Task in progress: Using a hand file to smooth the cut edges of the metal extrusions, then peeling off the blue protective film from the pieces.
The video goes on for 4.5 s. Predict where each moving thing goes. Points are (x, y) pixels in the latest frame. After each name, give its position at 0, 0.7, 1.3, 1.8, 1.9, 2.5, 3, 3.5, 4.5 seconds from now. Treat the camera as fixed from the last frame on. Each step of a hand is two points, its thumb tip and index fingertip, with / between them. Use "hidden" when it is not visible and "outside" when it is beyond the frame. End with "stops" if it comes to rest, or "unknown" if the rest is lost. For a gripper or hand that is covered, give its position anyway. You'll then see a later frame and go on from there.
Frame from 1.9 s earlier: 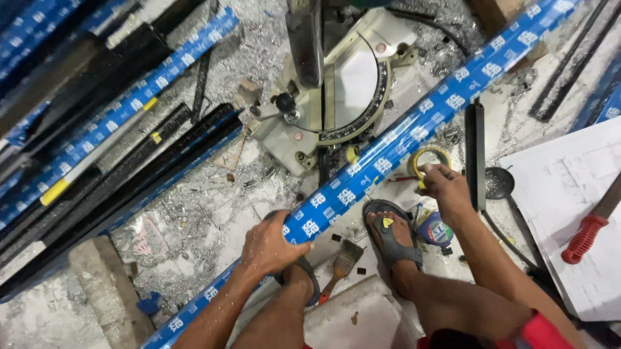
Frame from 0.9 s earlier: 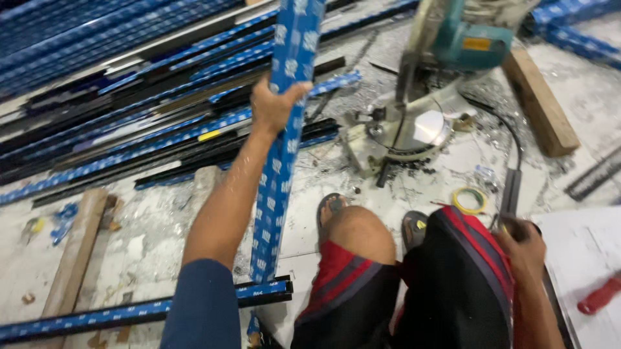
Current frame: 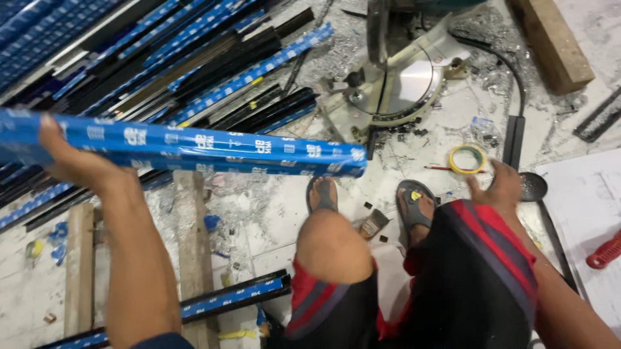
long black metal extrusion with blue wrapping: (126, 141) (266, 180) (337, 168) (374, 146) (370, 153) (377, 153) (372, 153) (376, 156) (363, 158)
short black bar: (512, 150) (512, 150) (512, 150) (512, 150) (512, 150) (529, 147) (422, 136) (414, 143) (615, 48)
left hand: (52, 122)/(42, 138) (283, 170)/(289, 173) (344, 186)/(339, 184) (318, 185)/(309, 161) (322, 184)/(314, 160) (333, 181)/(319, 159) (335, 184)/(320, 158) (326, 190)/(315, 166) (307, 198)/(296, 169)
right hand: (470, 178)/(492, 160) (432, 153)/(425, 118) (510, 116)/(502, 82) (558, 94)/(592, 52) (536, 106)/(578, 93) (510, 158)/(527, 150) (431, 144)/(416, 123) (432, 163)/(417, 133) (620, 74)/outside

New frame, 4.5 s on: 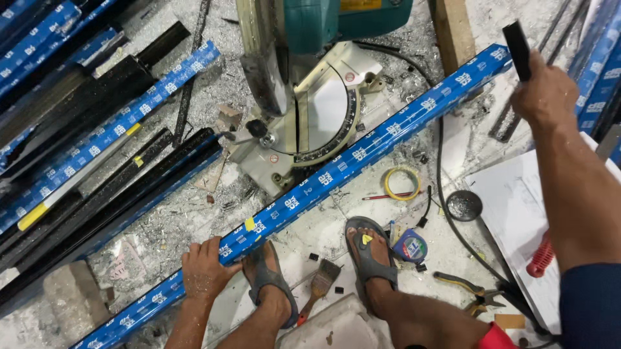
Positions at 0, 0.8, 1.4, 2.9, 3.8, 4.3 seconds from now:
long black metal extrusion with blue wrapping: (296, 201) (299, 194) (297, 204) (328, 175) (319, 179) (327, 177)
short black bar: (521, 58) (421, 155) (430, 120) (527, 58) (519, 72) (504, 153)
left hand: (243, 267)/(219, 239) (243, 261)/(228, 227) (245, 267)/(246, 234) (242, 255)/(242, 237) (238, 256)/(244, 238) (247, 261)/(243, 234)
right hand: (532, 88)/(530, 57) (423, 180)/(431, 153) (433, 145)/(436, 120) (524, 75)/(541, 47) (519, 94)/(530, 63) (513, 130)/(539, 126)

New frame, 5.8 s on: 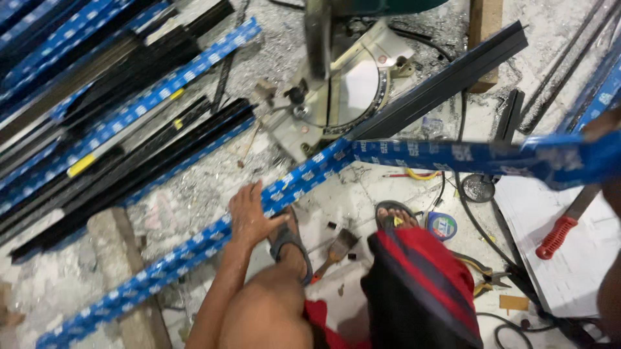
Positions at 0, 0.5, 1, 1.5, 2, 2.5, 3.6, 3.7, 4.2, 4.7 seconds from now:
long black metal extrusion with blue wrapping: (301, 179) (266, 247) (224, 322) (224, 322) (224, 322) (271, 213) (290, 186) (292, 184) (341, 156) (339, 153)
short black bar: (507, 126) (507, 126) (507, 126) (507, 126) (507, 126) (507, 126) (507, 126) (507, 126) (504, 130) (502, 143)
blue protective film strip: hidden (421, 109) (370, 98) (203, 240) (152, 231) (225, 211) (340, 231) (379, 178) stops
left hand: (285, 221)/(261, 182) (294, 187)/(289, 176) (217, 175)/(232, 175) (62, 281)/(101, 290) (111, 317)/(116, 291) (222, 253)/(201, 232) (244, 234)/(229, 208) (255, 227)/(238, 202) (318, 199)/(301, 170) (303, 209)/(284, 182)

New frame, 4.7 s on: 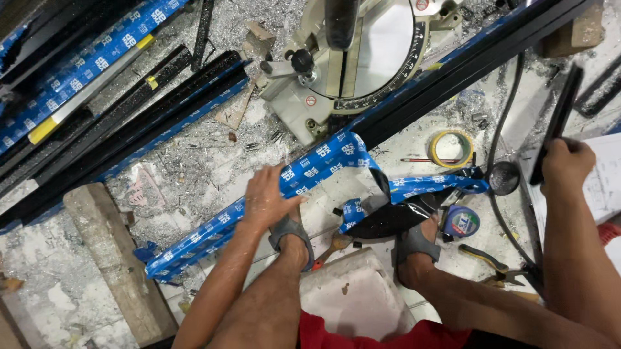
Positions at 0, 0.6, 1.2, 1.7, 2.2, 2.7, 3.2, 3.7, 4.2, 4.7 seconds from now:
long black metal extrusion with blue wrapping: (354, 139) (354, 143) (361, 137) (364, 135) (362, 111) (356, 110) (353, 117) (351, 122) (354, 111) (370, 109)
short black bar: (557, 124) (355, 166) (415, 129) (452, 99) (491, 124) (475, 132) (475, 132) (475, 132) (501, 119) (389, 118)
blue protective film strip: (408, 192) (408, 192) (408, 192) (408, 192) (408, 192) (391, 181) (366, 177) (383, 171) stops
left hand: (307, 199)/(285, 165) (294, 211)/(270, 184) (296, 208)/(274, 182) (300, 199)/(276, 173) (289, 175)/(264, 144) (282, 172)/(266, 136) (282, 172)/(268, 133) (286, 169)/(270, 132) (296, 147)/(275, 122) (294, 172)/(275, 129)
right hand: (552, 141)/(554, 139) (392, 192)/(377, 167) (431, 152)/(420, 122) (458, 139)/(460, 101) (470, 143)/(504, 123) (388, 130)/(387, 130) (381, 161)/(380, 159) (435, 154)/(430, 155) (495, 142)/(509, 131) (404, 150)/(414, 115)

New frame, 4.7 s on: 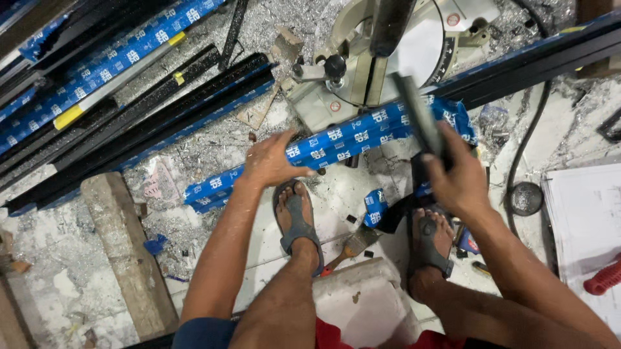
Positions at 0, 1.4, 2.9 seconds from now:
short black bar: (423, 126) (550, 136) (455, 130)
blue protective film strip: (422, 179) (422, 179) (334, 251)
left hand: (314, 174)/(297, 131) (311, 163)/(289, 125) (296, 170)/(307, 166)
right hand: (430, 160)/(441, 126) (533, 137)/(577, 126) (380, 277)/(348, 273)

